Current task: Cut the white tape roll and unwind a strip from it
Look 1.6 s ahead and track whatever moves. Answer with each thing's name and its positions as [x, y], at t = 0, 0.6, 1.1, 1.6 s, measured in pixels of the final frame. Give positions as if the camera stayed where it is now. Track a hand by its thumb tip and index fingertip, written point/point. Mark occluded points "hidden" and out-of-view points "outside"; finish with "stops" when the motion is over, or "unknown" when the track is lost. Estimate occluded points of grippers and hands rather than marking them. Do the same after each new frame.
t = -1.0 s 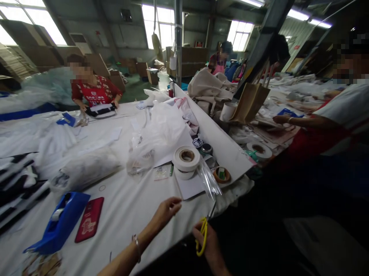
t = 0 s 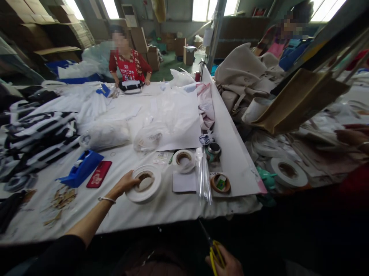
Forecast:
yellow-handled scissors: hidden [180, 171] [178, 159] [158, 196]
wide flat white tape roll: [144, 183] [134, 200] [128, 200] [137, 177]
thick white tape roll: [184, 160] [184, 160] [174, 163] [148, 207]
left hand: [141, 180]/[142, 174] [136, 194]/[140, 180] [127, 210]/[119, 200] [132, 181]/[128, 175]

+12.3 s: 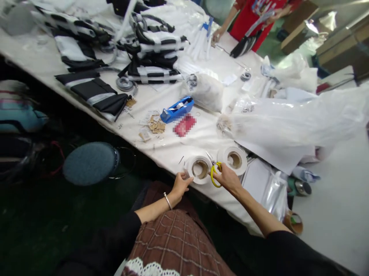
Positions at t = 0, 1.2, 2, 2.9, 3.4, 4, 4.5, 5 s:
yellow-handled scissors: [214, 170] [189, 185] [189, 179] [181, 181] [185, 180] [189, 180] [195, 183] [195, 178]
thick white tape roll: [199, 169] [190, 178] stops
left hand: [193, 176]/[186, 174] [187, 183]/[183, 179] [187, 182]/[184, 181] [186, 183]/[184, 181] [186, 183]/[184, 180] [187, 182]/[184, 181] [188, 183]/[180, 181] [186, 182]/[181, 179]
right hand: [212, 172]/[217, 170] [181, 191]/[198, 190] [179, 182]/[198, 184] [170, 182]/[186, 186] [172, 184]/[183, 187] [175, 185]/[188, 187] [183, 191]/[193, 190] [179, 180]/[192, 185]

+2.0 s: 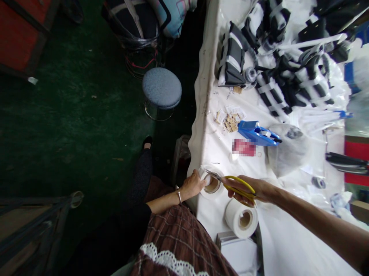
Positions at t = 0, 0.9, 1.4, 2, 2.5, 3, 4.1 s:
yellow-handled scissors: [234, 186] [228, 180] [228, 182] [226, 186] [240, 196] [237, 192] [232, 181]
right hand: [226, 178]/[232, 198] [214, 167]/[227, 187] [211, 170]/[216, 183] [210, 174]/[211, 186] [224, 187]/[222, 195] [221, 176]/[222, 192] [216, 166]/[216, 183]

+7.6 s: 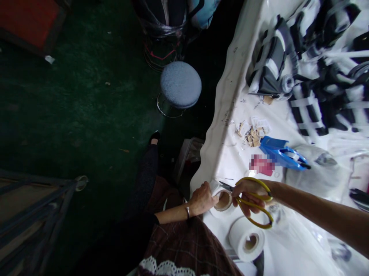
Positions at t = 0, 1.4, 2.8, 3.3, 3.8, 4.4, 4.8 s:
yellow-handled scissors: [248, 199] [257, 224] [241, 209] [239, 209] [250, 232] outside outside
white tape strips: hidden hidden hidden [199, 196] [202, 217] hidden hidden
left hand: [216, 196]/[210, 189] [220, 199]/[215, 189] [221, 190]/[213, 186] [201, 182]/[201, 185] [200, 191]/[196, 184] unknown
right hand: [232, 196]/[236, 206] [240, 210]/[244, 221] [232, 199]/[235, 204] [234, 200]/[234, 204] unknown

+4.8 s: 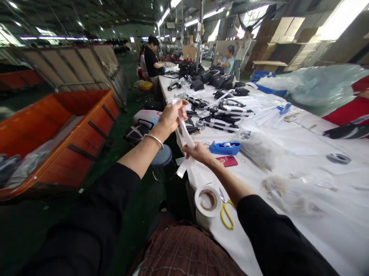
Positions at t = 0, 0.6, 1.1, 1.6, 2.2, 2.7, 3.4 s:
white tape strips: [186, 135] [211, 157] [177, 160] [175, 170] [102, 162] [76, 152] [71, 115]
left hand: [183, 98]/[186, 104] [193, 166]/[191, 169] [161, 140]/[162, 143] [151, 141]/[152, 146] [94, 141]/[105, 145] [69, 139]/[84, 143] [78, 108]/[84, 114]
right hand: [183, 149]/[183, 149] [230, 121]/[224, 128] [241, 116]/[234, 123] unknown

